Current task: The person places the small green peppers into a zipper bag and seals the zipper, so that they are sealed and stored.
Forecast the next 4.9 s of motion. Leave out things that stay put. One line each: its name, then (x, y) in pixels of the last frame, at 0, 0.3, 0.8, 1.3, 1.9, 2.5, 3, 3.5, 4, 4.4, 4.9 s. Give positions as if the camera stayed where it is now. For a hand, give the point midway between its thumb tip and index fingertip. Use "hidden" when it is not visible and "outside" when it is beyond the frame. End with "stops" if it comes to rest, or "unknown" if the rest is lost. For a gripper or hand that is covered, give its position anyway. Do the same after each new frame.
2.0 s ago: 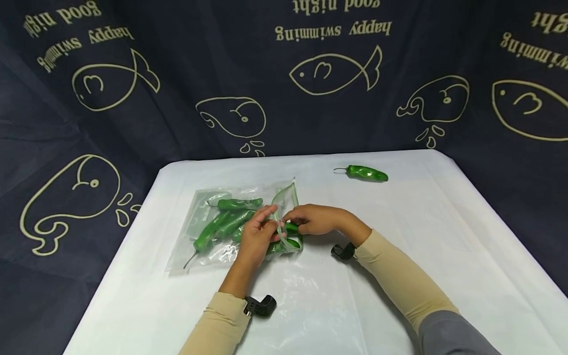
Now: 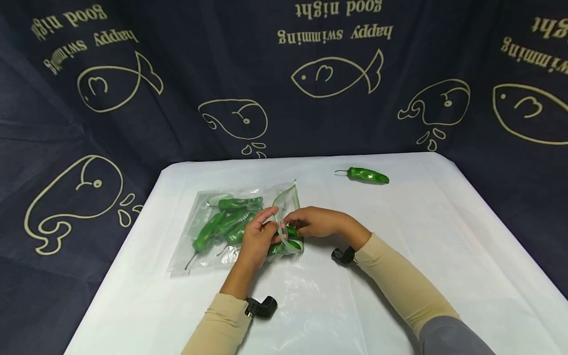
right hand: (291, 233) (289, 232) (291, 233) (295, 234) (295, 234) (295, 235) (293, 234) (292, 236) (304, 216) (332, 196) (362, 177)

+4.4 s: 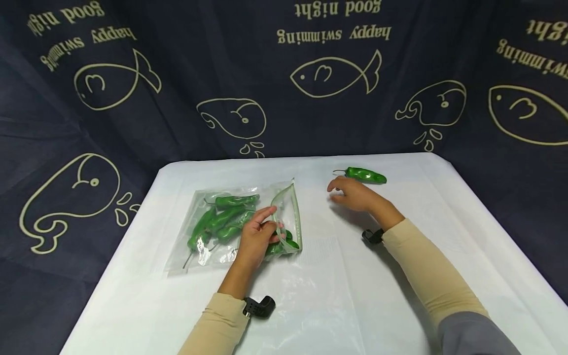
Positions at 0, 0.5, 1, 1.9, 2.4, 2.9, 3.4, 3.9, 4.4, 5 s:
small green pepper: (365, 176) (363, 174) (363, 175) (361, 174) (359, 173) (350, 180) (336, 190) (327, 204) (324, 217) (316, 230)
right hand: (331, 195) (360, 176) (368, 177) (370, 174) (369, 175) (359, 183) (345, 191) (337, 205) (335, 218) (327, 230)

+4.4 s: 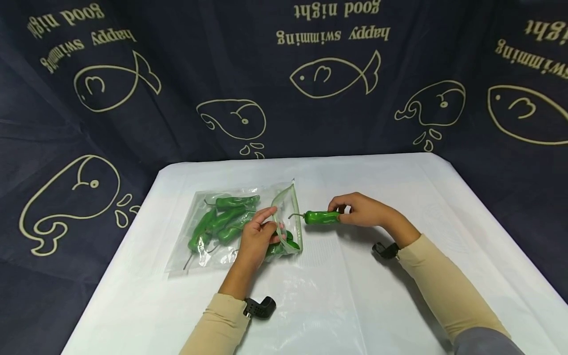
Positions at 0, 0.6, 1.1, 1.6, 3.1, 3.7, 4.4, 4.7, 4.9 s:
small green pepper: (324, 217) (316, 230) (311, 233) (308, 232) (293, 230) (292, 233) (289, 232) stops
right hand: (335, 218) (327, 231) (321, 232) (317, 233) (297, 234) (298, 237) (293, 233) (291, 234) (289, 235)

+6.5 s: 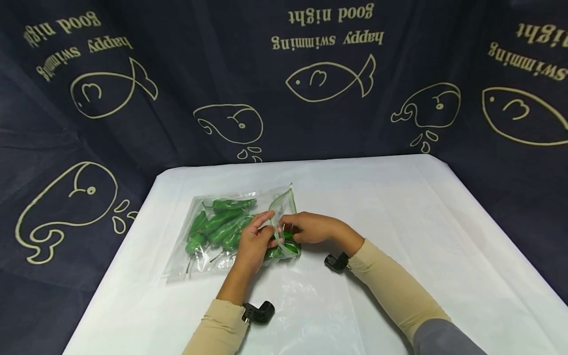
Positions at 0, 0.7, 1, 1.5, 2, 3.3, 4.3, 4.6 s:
small green pepper: (284, 236) (281, 237) (281, 237) (278, 238) (271, 237) (271, 237) (271, 237) hidden
left hand: (275, 220) (274, 220) (275, 220) (275, 220) (275, 219) (302, 250) (304, 262) (292, 212)
right hand: (287, 238) (286, 238) (288, 239) (289, 240) (289, 225) (293, 192) stops

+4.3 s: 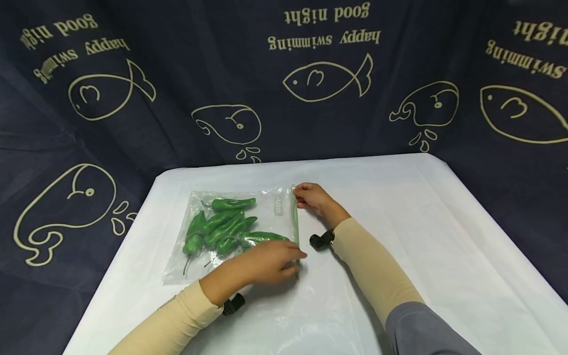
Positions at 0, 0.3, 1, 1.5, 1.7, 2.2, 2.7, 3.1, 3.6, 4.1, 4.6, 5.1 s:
left hand: (301, 263) (289, 212) (291, 179) (292, 181) (290, 182) stops

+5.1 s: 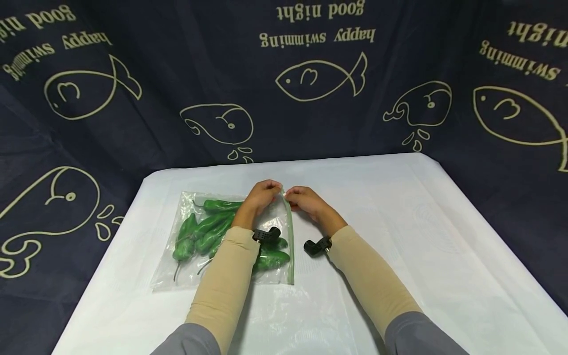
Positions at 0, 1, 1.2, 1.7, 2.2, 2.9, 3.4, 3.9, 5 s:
right hand: (285, 197) (285, 200) (284, 201) (284, 203) (285, 205) (285, 209) (286, 212) (287, 215) (288, 223)

